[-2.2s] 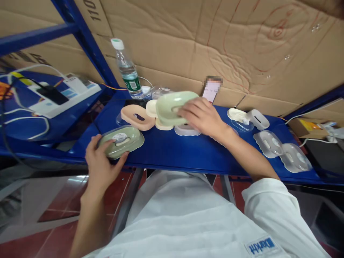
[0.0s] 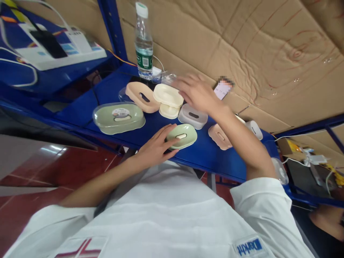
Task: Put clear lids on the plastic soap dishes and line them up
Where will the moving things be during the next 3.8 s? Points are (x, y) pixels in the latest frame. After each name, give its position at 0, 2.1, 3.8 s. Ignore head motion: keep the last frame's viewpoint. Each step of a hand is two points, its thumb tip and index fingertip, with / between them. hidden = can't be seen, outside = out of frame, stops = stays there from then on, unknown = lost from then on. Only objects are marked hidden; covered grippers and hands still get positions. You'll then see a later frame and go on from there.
small green soap dish: (182, 136) (184, 141) (188, 139)
clear lid with sticker: (123, 95) (123, 95) (177, 128)
left hand: (176, 150)/(181, 141) (117, 110)/(99, 81) (172, 143)/(165, 121)
right hand: (177, 92)/(170, 86) (188, 156)/(184, 142) (188, 154)/(205, 135)

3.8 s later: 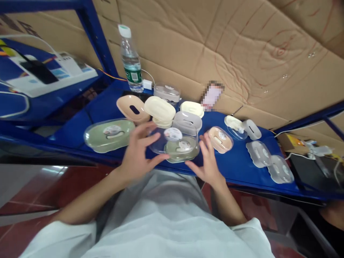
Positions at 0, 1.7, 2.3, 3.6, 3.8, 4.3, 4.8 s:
small green soap dish: (182, 148) (224, 124) stops
pink slotted soap dish tray: (133, 109) (133, 109) (133, 109) (159, 146) (158, 144) (153, 143) (161, 144)
clear lid with sticker: (168, 140) (103, 123) (88, 121) (158, 139) (159, 140) (150, 138) (159, 140)
clear lid with sticker: (184, 146) (225, 123) stops
cream soap dish base: (160, 109) (160, 109) (149, 133) (154, 156) stops
left hand: (164, 155)/(154, 134) (115, 141)/(85, 128) (103, 136)/(71, 123) (153, 155)/(143, 139) (154, 156)/(143, 140) (145, 151)/(134, 137) (152, 155)/(143, 142)
right hand: (184, 163)/(197, 142) (182, 122)/(182, 110) (157, 147)/(148, 143) (166, 161)/(162, 148) (171, 158)/(162, 150) (164, 159)/(156, 152) (176, 156)/(171, 147)

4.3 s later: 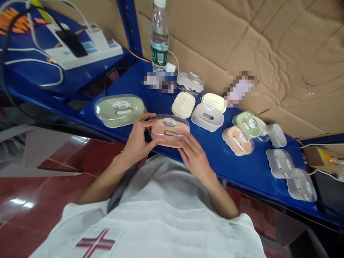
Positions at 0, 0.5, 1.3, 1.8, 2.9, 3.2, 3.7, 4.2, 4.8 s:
pink slotted soap dish tray: (170, 132) (178, 134) (179, 136) (179, 137) (179, 142) (183, 147) (184, 150) (268, 169) (265, 153)
clear lid with sticker: (170, 126) (178, 130) (179, 133) (194, 133) (213, 145) (189, 144) (185, 148) (271, 168) (267, 151)
cream soap dish base: (177, 146) (178, 147) (179, 148) (180, 148) (180, 155) hidden hidden hidden hidden
left hand: (164, 139)/(156, 123) (171, 144)/(164, 130) (171, 149)/(172, 133) (171, 149)/(171, 128) (168, 154)/(175, 145) (176, 159)/(180, 133) (175, 161)/(181, 142) (177, 159)/(180, 147) (186, 137)/(191, 118)
right hand: (181, 150)/(175, 142) (193, 150)/(191, 140) (191, 152)/(194, 134) (203, 149)/(207, 136) (213, 156)/(217, 141) (195, 158)/(193, 145) (187, 164)/(184, 151) (261, 177)/(274, 173) (219, 141)/(220, 124)

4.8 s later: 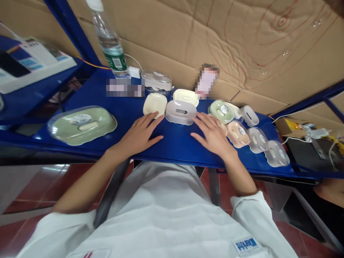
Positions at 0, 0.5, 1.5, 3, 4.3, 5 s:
cream soap dish base: (155, 105) (155, 137) (167, 141) (165, 142) (167, 154) (166, 160)
gray slotted soap dish tray: (181, 112) (179, 114) (177, 111) (177, 125) (163, 141) (164, 147)
gray slotted soap dish tray: hidden hidden (166, 118) (152, 106) stops
cream soap dish base: (186, 97) (186, 97) (186, 97) (186, 97) (180, 105) (185, 120)
left hand: (162, 136)/(163, 118) (145, 149)/(147, 147) (162, 152)/(166, 138) (152, 154)/(154, 136) (152, 152)/(157, 143) (161, 160)/(158, 151)
right hand: (193, 133)/(191, 117) (183, 126)/(181, 118) (181, 123)/(178, 116) (179, 137)/(179, 133) (174, 100)/(173, 95) (180, 103)/(176, 96)

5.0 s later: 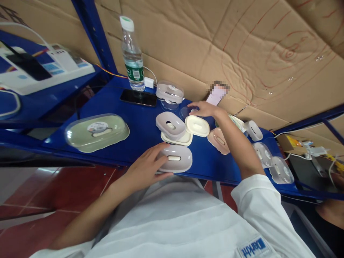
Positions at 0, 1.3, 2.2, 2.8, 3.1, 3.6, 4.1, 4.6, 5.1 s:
gray slotted soap dish tray: (174, 158) (172, 161) (152, 129) stops
gray slotted soap dish tray: (170, 125) (170, 125) (197, 118) (194, 119) (187, 151) (190, 148) (192, 151) (188, 150) (188, 150)
cream soap dish base: (180, 138) (180, 138) (180, 138) (188, 152) (190, 166) (190, 162) (192, 164) (191, 163) (191, 162)
clear lid with sticker: (187, 113) (174, 159) (154, 126) stops
clear lid with sticker: (170, 104) (170, 104) (170, 104) (170, 104) (170, 104) (170, 104) (170, 104) (171, 106) (178, 113)
left hand: (171, 171)/(168, 161) (170, 174)/(175, 153) (160, 149)/(172, 135) (182, 166)/(199, 165) (174, 163)/(183, 153) (176, 163)/(183, 153) (184, 165)/(185, 147) (179, 161)/(181, 147) (179, 162)/(180, 152)
right hand: (190, 114)/(186, 107) (172, 180)/(174, 146) (199, 131)/(200, 123) (196, 134)/(195, 125) (196, 164)/(192, 153) (200, 161)/(192, 152) (177, 115)/(171, 102) (169, 113)/(174, 104) (180, 121)/(181, 115)

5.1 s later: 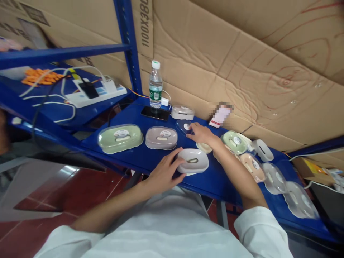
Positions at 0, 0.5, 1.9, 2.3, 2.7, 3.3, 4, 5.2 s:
gray slotted soap dish tray: (161, 138) (161, 138) (161, 138) (161, 138) (161, 138) (161, 136) (163, 126) (163, 126)
gray slotted soap dish tray: (192, 161) (193, 160) (185, 162) (180, 158) (184, 163) (190, 148) (186, 140) (186, 140)
cream soap dish base: (204, 147) (204, 147) (204, 147) (204, 147) (204, 147) (204, 147) (214, 142) (209, 142)
clear lid with sticker: (163, 135) (163, 135) (163, 135) (163, 135) (163, 135) (163, 133) (164, 123) (164, 123)
clear lid with sticker: (186, 128) (188, 128) (186, 125) (193, 151) (184, 161) (190, 145) (187, 138) (187, 138)
gray soap dish with clear lid: (183, 113) (183, 113) (183, 113) (183, 113) (183, 113) (183, 113) (183, 113) (186, 126)
left hand: (183, 173)/(185, 163) (185, 170)/(184, 154) (175, 173)/(179, 154) (170, 167)/(168, 142) (171, 170)/(173, 146) (170, 156)/(167, 144) (171, 158)/(173, 149) (184, 134)/(173, 112)
right hand: (188, 134)/(189, 129) (192, 155)/(189, 148) (183, 134)/(186, 121) (194, 160)/(191, 147) (185, 177)/(181, 157) (197, 157)/(189, 154) (201, 141)/(196, 137) (189, 132)/(182, 117)

